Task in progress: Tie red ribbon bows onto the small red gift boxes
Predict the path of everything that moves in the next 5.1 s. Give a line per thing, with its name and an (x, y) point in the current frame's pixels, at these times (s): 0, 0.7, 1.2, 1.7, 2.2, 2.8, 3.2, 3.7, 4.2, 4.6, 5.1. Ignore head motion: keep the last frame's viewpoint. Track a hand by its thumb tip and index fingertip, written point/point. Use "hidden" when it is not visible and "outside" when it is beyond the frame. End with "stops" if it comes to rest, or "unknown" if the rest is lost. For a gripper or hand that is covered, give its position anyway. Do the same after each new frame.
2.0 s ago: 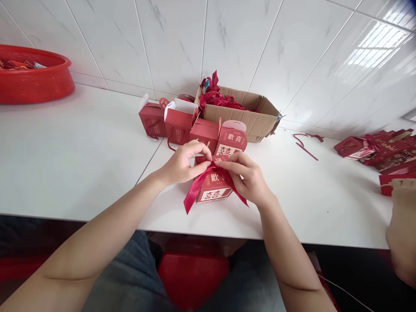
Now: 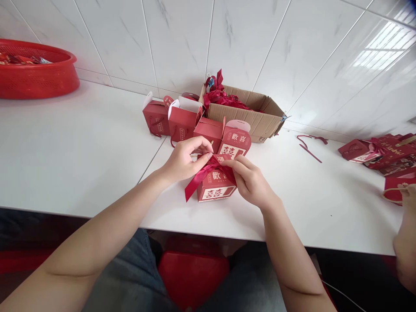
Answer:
red satin ribbon: (213, 164) (215, 166) (217, 165) (217, 165) (216, 165) (212, 165) (213, 164) (219, 166) (220, 164) (222, 163) (226, 165)
left hand: (212, 156)/(212, 155) (209, 162)/(216, 161) (212, 162)/(213, 162) (215, 157)/(209, 163) (216, 157)/(207, 163) (210, 153)/(203, 161) (210, 153)/(203, 161) (211, 146)/(206, 160) (213, 148)/(205, 161) (220, 157)/(219, 155) (226, 165)/(223, 169)
right hand: (235, 170)/(219, 164) (232, 169)/(230, 153) (235, 164)/(233, 155) (238, 168)/(234, 160) (237, 168)/(220, 163) (233, 172)/(211, 172) (236, 170)/(219, 160) (238, 165)/(232, 152) (240, 166)/(236, 154) (234, 166)/(229, 158) (237, 164)/(232, 161)

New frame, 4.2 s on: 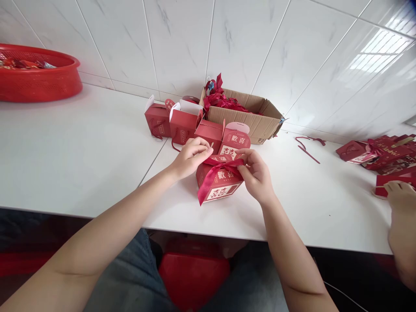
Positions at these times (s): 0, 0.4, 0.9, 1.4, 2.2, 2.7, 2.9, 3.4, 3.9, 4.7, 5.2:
small red gift box: (218, 180) (217, 181) (219, 182) (220, 181) (220, 183) (220, 183) (219, 183) (217, 182) (219, 180) (220, 180) (227, 177)
red satin ribbon: (220, 165) (222, 164) (226, 166) (221, 166) (230, 166) (230, 168) (229, 168) (228, 167) (228, 166) (221, 166) (227, 161)
left hand: (213, 150)/(205, 163) (220, 158)/(219, 156) (226, 166)/(223, 169) (215, 149)/(217, 154) (229, 169)/(228, 166) (227, 167)/(225, 167) (227, 166)/(225, 166) (225, 167)/(222, 167) (228, 160)/(226, 155) (207, 149)/(205, 154) (196, 135)/(210, 151)
right hand: (240, 167)/(235, 156) (234, 167)/(229, 159) (236, 165)/(232, 162) (239, 166)/(238, 152) (235, 169)/(237, 161) (238, 176)/(245, 168) (237, 183)/(243, 174) (228, 194)/(229, 196) (256, 162)/(249, 162) (241, 181)/(235, 147) (243, 187)/(248, 134)

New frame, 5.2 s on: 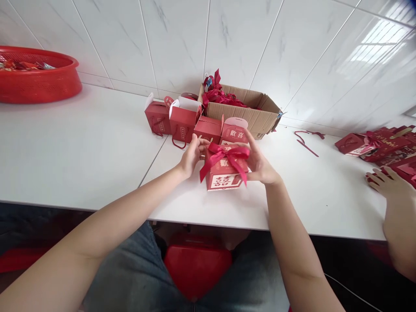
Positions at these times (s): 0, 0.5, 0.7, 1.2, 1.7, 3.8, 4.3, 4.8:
small red gift box: (226, 169) (286, 145) (285, 149) (309, 155) (339, 158) stops
red satin ribbon: (226, 153) (297, 137) (293, 142) (318, 145) (359, 147) stops
small red gift box: (234, 133) (234, 133) (234, 133) (234, 133) (234, 133) (234, 133) (222, 152) (216, 151)
red satin ribbon: hidden hidden hidden hidden hidden (329, 79) (253, 131) (232, 156)
left hand: (195, 130)/(209, 146) (209, 143)/(212, 151) (215, 151)/(214, 155) (218, 157)/(216, 156) (220, 164)/(218, 156) (219, 169)/(221, 162) (226, 168)/(216, 143) (224, 174)/(224, 161)
right hand: (241, 179)/(246, 128) (284, 143)/(315, 141) (274, 151)/(306, 147) (267, 155)/(287, 149) (265, 155)/(282, 147) (262, 121)/(265, 115) (251, 144)/(241, 143) (262, 171)/(239, 155)

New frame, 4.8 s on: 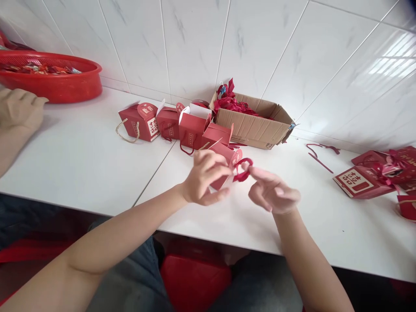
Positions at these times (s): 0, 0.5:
red satin ribbon: (242, 169) (253, 167)
left hand: (232, 188)/(233, 174) (230, 173)/(222, 182)
right hand: (274, 189)/(250, 169) (296, 155)/(285, 156)

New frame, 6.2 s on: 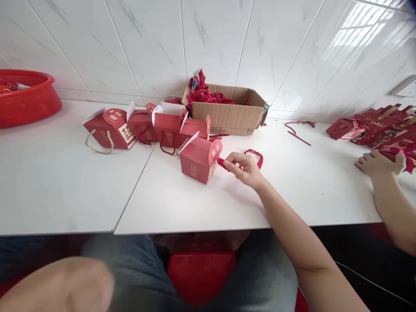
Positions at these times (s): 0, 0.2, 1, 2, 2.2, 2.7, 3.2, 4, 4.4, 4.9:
small red gift box: (200, 159) (200, 159) (199, 161) (204, 166) (204, 166) (206, 169) (207, 171) (209, 174) (211, 182) (213, 188)
red satin ribbon: (250, 159) (247, 160) (239, 157) (235, 160) (235, 161) (235, 158) (234, 159) (246, 154) (229, 172) (222, 182)
right hand: (224, 162)/(227, 170) (228, 157)/(229, 165) (228, 146)/(233, 158) (229, 152)/(239, 162) (229, 151)/(239, 162) (222, 156)/(230, 165) (223, 161)/(229, 155) (271, 135)/(272, 135) (241, 138)/(245, 143) (213, 162)/(231, 162)

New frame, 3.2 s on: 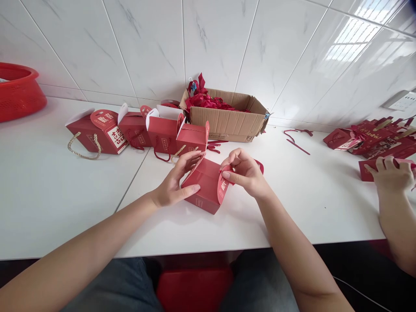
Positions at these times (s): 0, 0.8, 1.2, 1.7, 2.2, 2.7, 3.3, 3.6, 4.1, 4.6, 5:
small red gift box: (206, 184) (208, 186) (209, 196) (213, 203) (212, 212) (208, 222) (209, 222) (209, 220) (209, 225) (205, 216) (204, 178)
red satin ribbon: (237, 172) (249, 167) (230, 186) (224, 199) (225, 203) (219, 208) (220, 208) (217, 201) (207, 182) (212, 179) (209, 183)
left hand: (200, 188)/(203, 154) (199, 188)/(203, 154) (196, 167)/(204, 168) (204, 175)/(210, 168) (191, 173)/(213, 171) (205, 178)/(201, 184) (205, 177)/(199, 187) (201, 169)/(197, 180) (156, 139)/(157, 137) (154, 139)/(156, 136) (173, 143)/(172, 145)
right hand: (224, 175)/(231, 167) (279, 148)/(278, 147) (245, 149)/(249, 154) (214, 175)/(233, 174) (208, 184)/(232, 180) (204, 196)/(229, 187) (204, 195)/(228, 188) (209, 179)/(227, 184) (256, 229)/(204, 167) (227, 216)/(209, 182) (213, 180)/(220, 153)

